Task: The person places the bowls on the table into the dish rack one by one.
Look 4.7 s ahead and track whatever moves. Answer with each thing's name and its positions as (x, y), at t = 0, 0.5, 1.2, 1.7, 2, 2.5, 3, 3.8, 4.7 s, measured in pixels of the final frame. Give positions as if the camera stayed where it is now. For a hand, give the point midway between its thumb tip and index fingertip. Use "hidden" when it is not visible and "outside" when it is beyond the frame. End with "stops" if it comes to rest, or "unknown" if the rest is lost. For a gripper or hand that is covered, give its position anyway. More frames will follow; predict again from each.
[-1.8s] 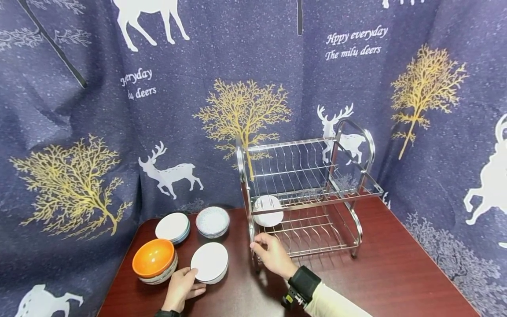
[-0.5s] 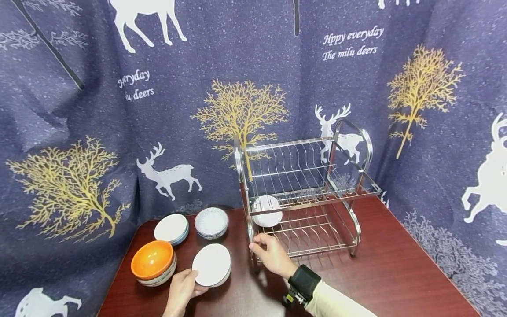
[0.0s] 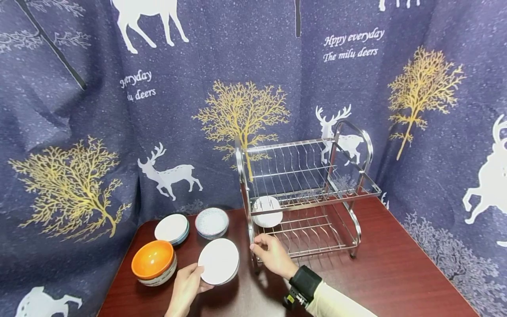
white bowl: (219, 262) (223, 260) (231, 259) (240, 256) (250, 251) (267, 245) (281, 231) (289, 206) (295, 200)
left hand: (203, 269) (207, 266) (216, 264) (224, 260) (226, 255) (245, 254) (253, 251) stops
right hand: (250, 246) (252, 245) (249, 254) (256, 250) (264, 245) (280, 237) (295, 226) (300, 201) (299, 197)

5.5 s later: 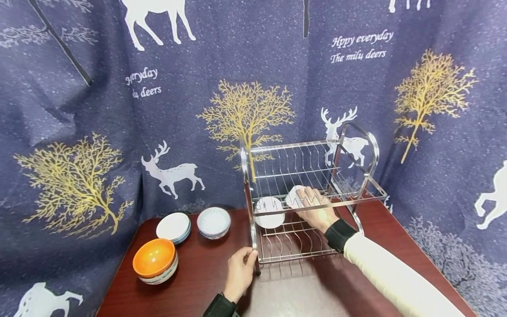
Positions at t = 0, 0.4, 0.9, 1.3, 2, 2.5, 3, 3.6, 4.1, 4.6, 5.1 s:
white bowl: (297, 198) (299, 199) (304, 201) (305, 201) (305, 201) (305, 202) (305, 202) (308, 207) stops
right hand: (297, 200) (294, 202) (293, 207) (296, 208) (299, 210) (300, 210) (297, 212) (286, 214) (272, 221) (261, 235) (255, 240)

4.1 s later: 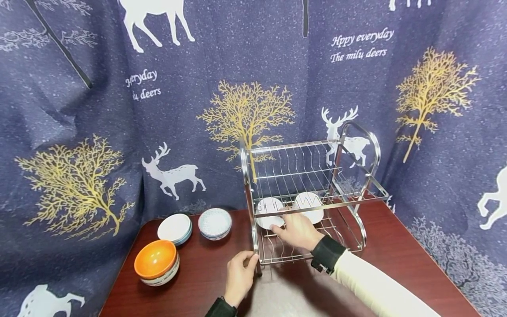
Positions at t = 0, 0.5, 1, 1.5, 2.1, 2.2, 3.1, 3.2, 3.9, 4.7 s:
left hand: (256, 257) (255, 258) (252, 261) (241, 258) (218, 257) (213, 257) (153, 245) (147, 247) (137, 267) (136, 258)
right hand: (273, 222) (262, 236) (256, 240) (253, 243) (252, 245) (251, 245) (252, 248) stops

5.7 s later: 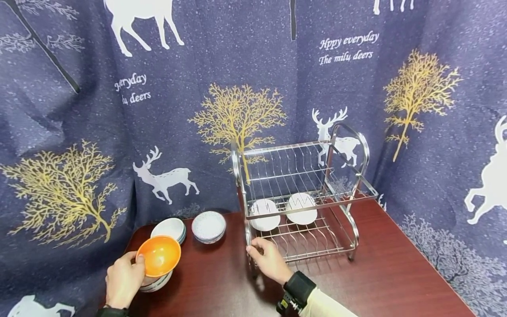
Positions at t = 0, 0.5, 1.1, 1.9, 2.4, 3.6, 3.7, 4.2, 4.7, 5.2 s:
orange bowl: (159, 256) (171, 257) (189, 260) (211, 266) (221, 267) (237, 266) (238, 266) (250, 260) (272, 236) (275, 226)
left hand: (136, 256) (150, 255) (170, 258) (193, 263) (202, 262) (220, 259) (221, 259) (226, 254) (242, 254) (249, 252)
right hand: (247, 250) (246, 251) (248, 250) (250, 247) (247, 249) (251, 257) (252, 257) (262, 247) (286, 225) (287, 226)

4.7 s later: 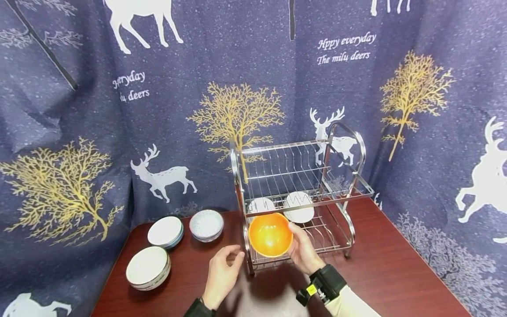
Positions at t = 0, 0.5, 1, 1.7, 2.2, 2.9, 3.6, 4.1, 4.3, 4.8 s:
orange bowl: (270, 234) (273, 224) (276, 230) (272, 236) (271, 238) (270, 237) (268, 237) (265, 239) (270, 237) (270, 237)
right hand: (284, 223) (285, 224) (279, 229) (270, 237) (269, 238) (269, 238) (264, 231) (255, 235) (251, 237) (248, 236)

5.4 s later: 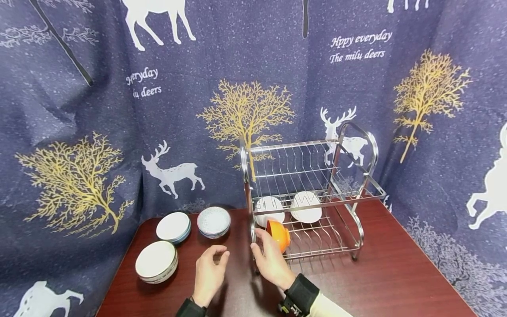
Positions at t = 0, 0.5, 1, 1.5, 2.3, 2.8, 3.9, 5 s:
cream bowl with dark rim: (156, 260) (156, 260) (156, 260) (156, 260) (158, 260) (158, 260) (155, 257) (190, 248)
left hand: (226, 253) (203, 253) (184, 254) (158, 253) (137, 262) (135, 262) (130, 259) (167, 244)

